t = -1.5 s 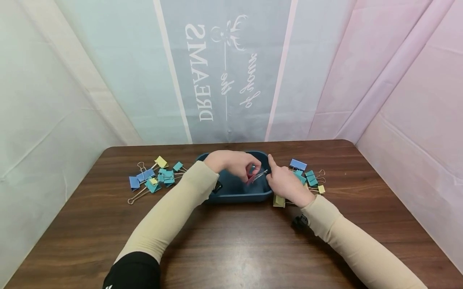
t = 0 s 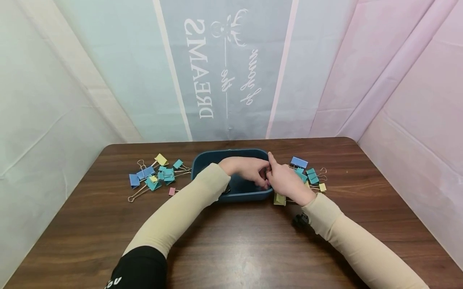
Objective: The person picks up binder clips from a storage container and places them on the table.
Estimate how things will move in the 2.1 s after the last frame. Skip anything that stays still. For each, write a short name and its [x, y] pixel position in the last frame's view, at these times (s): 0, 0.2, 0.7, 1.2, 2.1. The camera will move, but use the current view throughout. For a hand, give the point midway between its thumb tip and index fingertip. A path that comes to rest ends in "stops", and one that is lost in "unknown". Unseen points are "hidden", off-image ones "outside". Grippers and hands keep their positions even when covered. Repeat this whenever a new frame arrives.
pink binder clip: [265, 184] [265, 184] [255, 180] [219, 163] [150, 173]
left hand: [273, 184] [272, 184] [260, 180] [222, 161] [154, 168]

